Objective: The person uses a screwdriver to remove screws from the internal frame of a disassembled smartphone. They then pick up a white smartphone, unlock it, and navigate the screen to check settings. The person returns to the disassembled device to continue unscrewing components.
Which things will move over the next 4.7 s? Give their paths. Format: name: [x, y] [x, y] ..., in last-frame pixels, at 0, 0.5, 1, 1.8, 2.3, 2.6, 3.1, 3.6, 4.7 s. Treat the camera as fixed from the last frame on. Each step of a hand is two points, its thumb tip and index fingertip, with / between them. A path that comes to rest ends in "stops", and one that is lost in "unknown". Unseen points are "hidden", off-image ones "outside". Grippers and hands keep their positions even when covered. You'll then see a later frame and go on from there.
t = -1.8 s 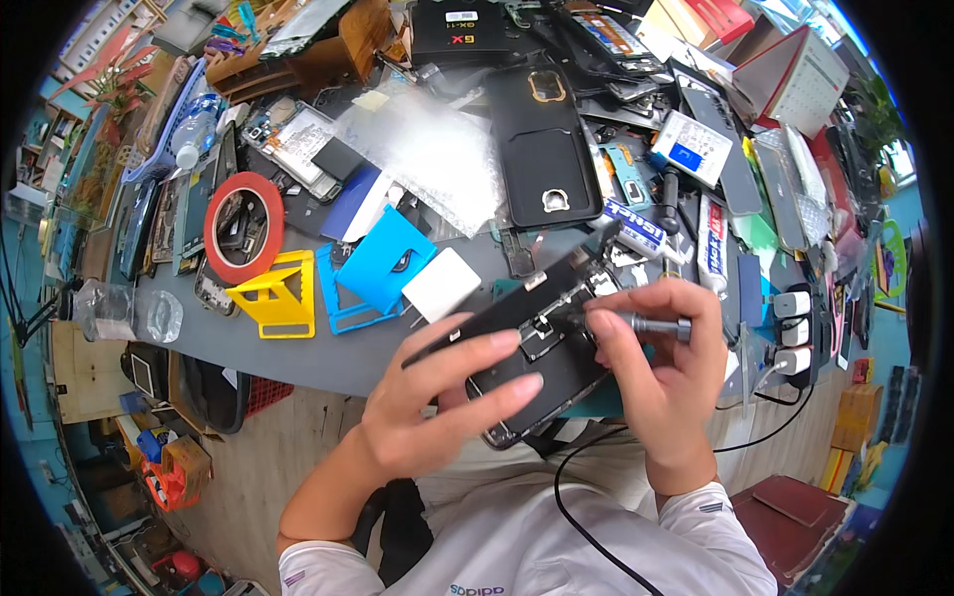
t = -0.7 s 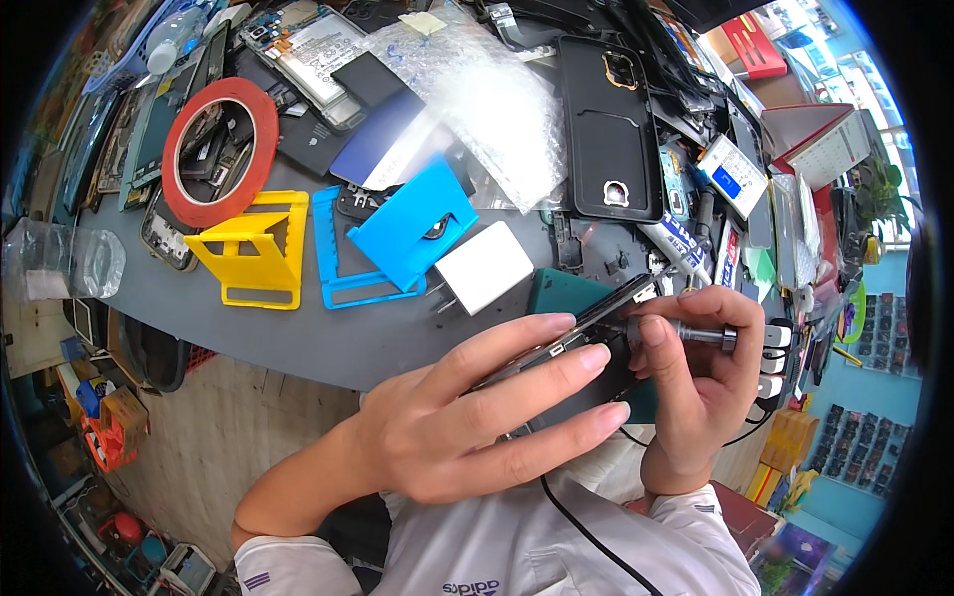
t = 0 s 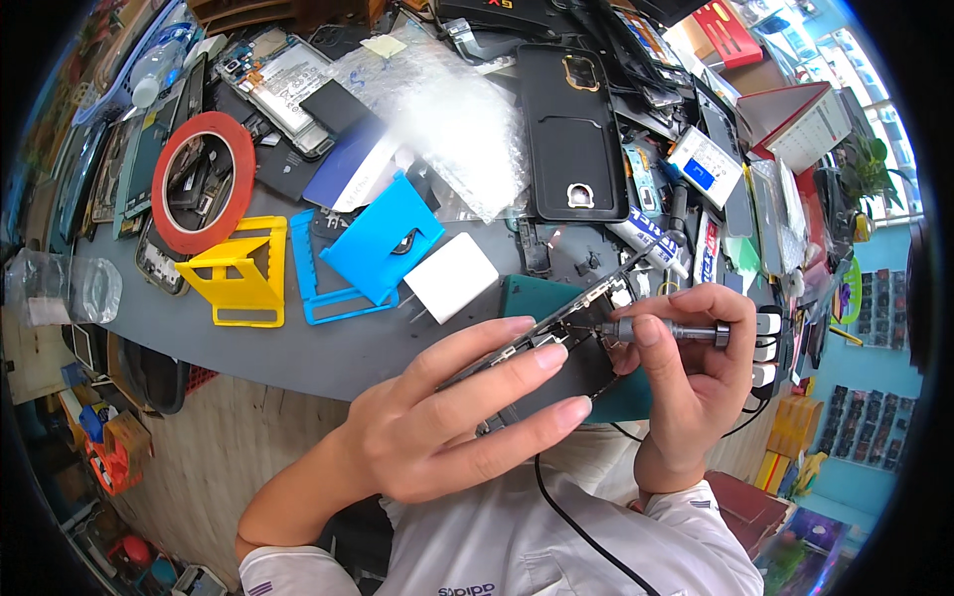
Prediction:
opened black smartphone: [555, 358] [545, 345] [536, 333] [539, 334] stops
grey precision screwdriver: [660, 331] [627, 383] [618, 370] [621, 378] [620, 378] [622, 376] [635, 369] [667, 341] [655, 337]
left hand: [490, 387]/[566, 408] [520, 396]/[537, 378] [503, 377]/[523, 376] [502, 378]/[527, 381] [504, 380]/[530, 381] [507, 383]/[534, 376] [512, 387]/[534, 376] [507, 392]/[532, 378] [505, 390]/[528, 376]
right hand: [631, 331]/[678, 297] [616, 374]/[652, 342] [608, 363]/[634, 333] [609, 370]/[633, 338] [609, 367]/[634, 336] [614, 366]/[638, 335] [646, 353]/[653, 325] [658, 323]/[684, 307] [633, 320]/[665, 306]

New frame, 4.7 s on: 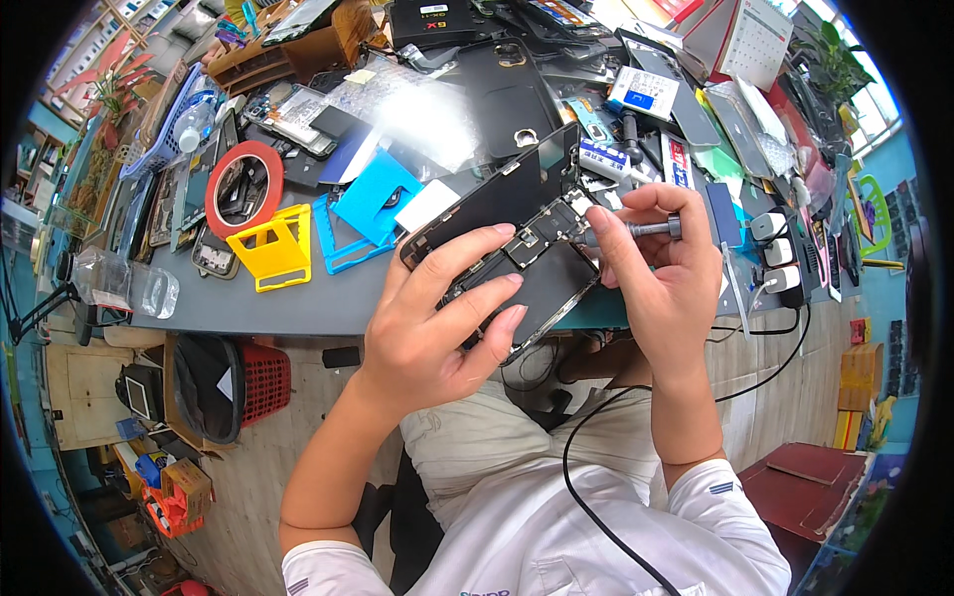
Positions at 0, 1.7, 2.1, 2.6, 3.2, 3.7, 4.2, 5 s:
grey precision screwdriver: [626, 231] hidden hidden hidden hidden [619, 257] stops
right hand: [595, 217]/[627, 202] [537, 217]/[568, 166] [548, 215]/[568, 166] [548, 211]/[564, 162] [543, 221]/[572, 170] [601, 259]/[621, 227] stops

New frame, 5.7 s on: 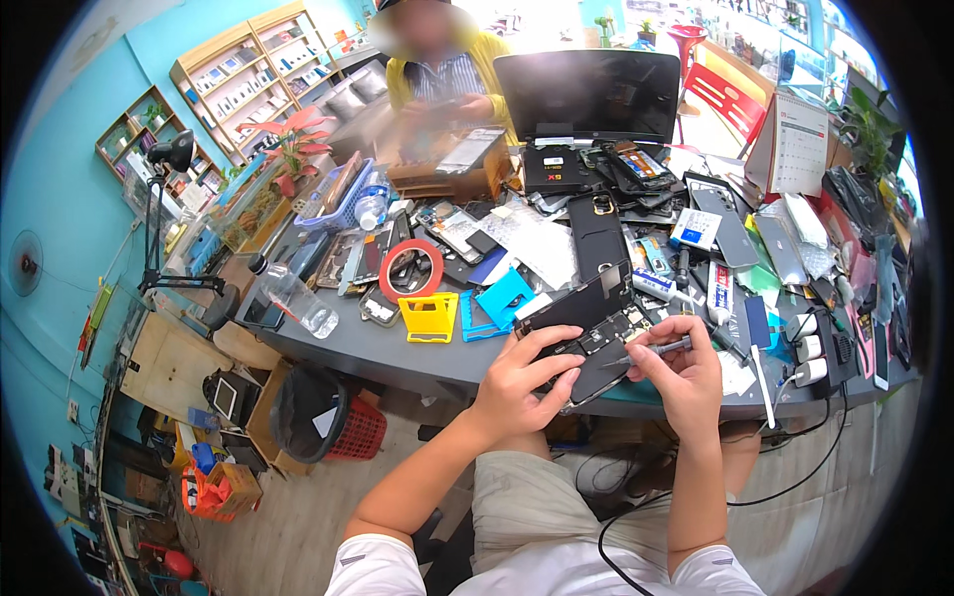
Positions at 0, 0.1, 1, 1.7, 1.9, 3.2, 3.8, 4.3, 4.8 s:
grey precision screwdriver: [651, 352] [650, 352] [649, 347] [648, 352] [642, 353] [617, 377] stops
right hand: [637, 352]/[656, 333] [637, 351]/[656, 332] [627, 351]/[643, 335] [635, 351]/[649, 334] [626, 355]/[643, 339] [593, 391]/[608, 362] stops

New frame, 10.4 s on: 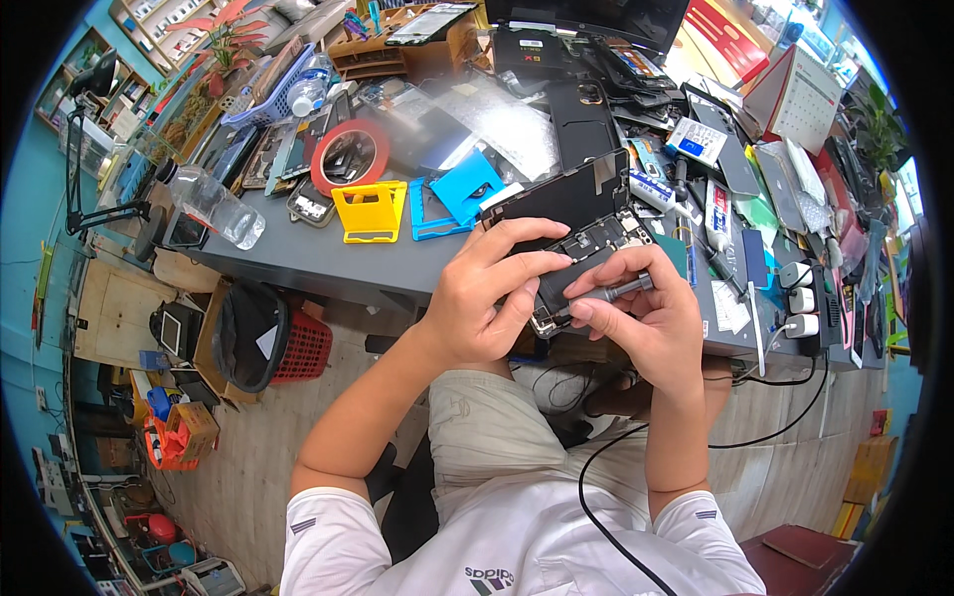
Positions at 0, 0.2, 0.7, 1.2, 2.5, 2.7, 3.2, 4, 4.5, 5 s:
grey precision screwdriver: [605, 294] [606, 293] [609, 290] [606, 292] [607, 290] [608, 291] [606, 292] [603, 292] [607, 292] [623, 277]
right hand: [579, 308]/[598, 274] [582, 304]/[599, 271] [586, 300]/[604, 270] [582, 302]/[600, 273] [585, 300]/[603, 269] [585, 302]/[602, 270] [582, 303]/[600, 272] [579, 303]/[596, 271] [583, 301]/[603, 268] [610, 275]/[632, 251]

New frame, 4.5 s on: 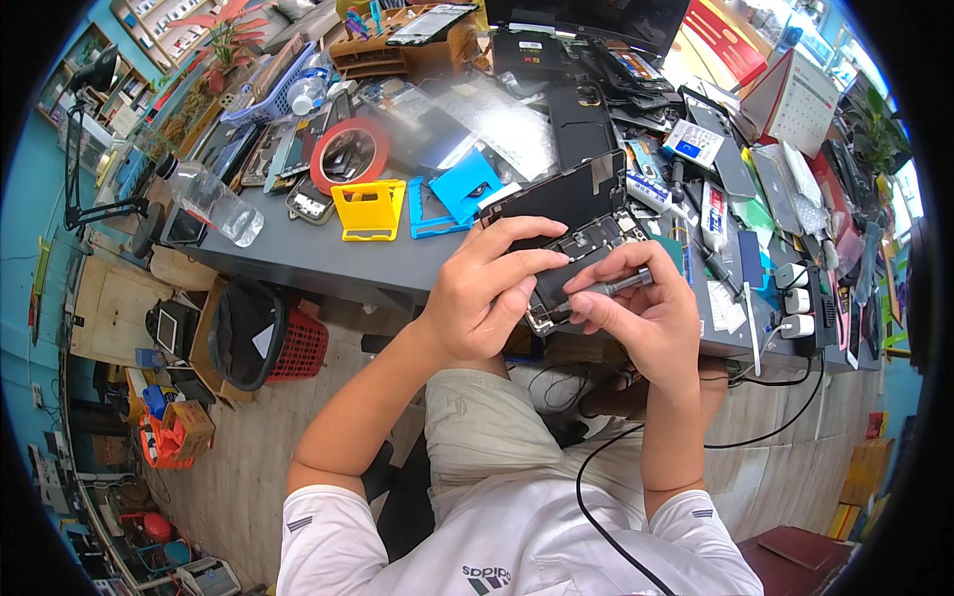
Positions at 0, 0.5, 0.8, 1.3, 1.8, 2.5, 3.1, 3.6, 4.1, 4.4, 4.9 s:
grey precision screwdriver: [604, 291] [619, 276] [621, 275] [620, 271] [620, 270] [631, 265] [647, 261] [640, 245] [634, 246] [632, 245] [622, 236]
left hand: [517, 285]/[554, 260] [531, 309]/[561, 264] [543, 304]/[557, 273] [545, 293]/[550, 277] [545, 289]/[549, 277] [547, 295]/[553, 274] [547, 297]/[559, 278] [545, 294]/[570, 248] [536, 291]/[563, 221] stops
right hand: [580, 299]/[600, 268] [607, 274]/[629, 250] [610, 269]/[632, 249] [611, 263]/[634, 245] [611, 263]/[633, 246] [631, 252]/[644, 238] [650, 243]/[662, 229] [617, 235]/[642, 218] [607, 239]/[633, 221] [607, 241]/[633, 222] [586, 230]/[607, 211]

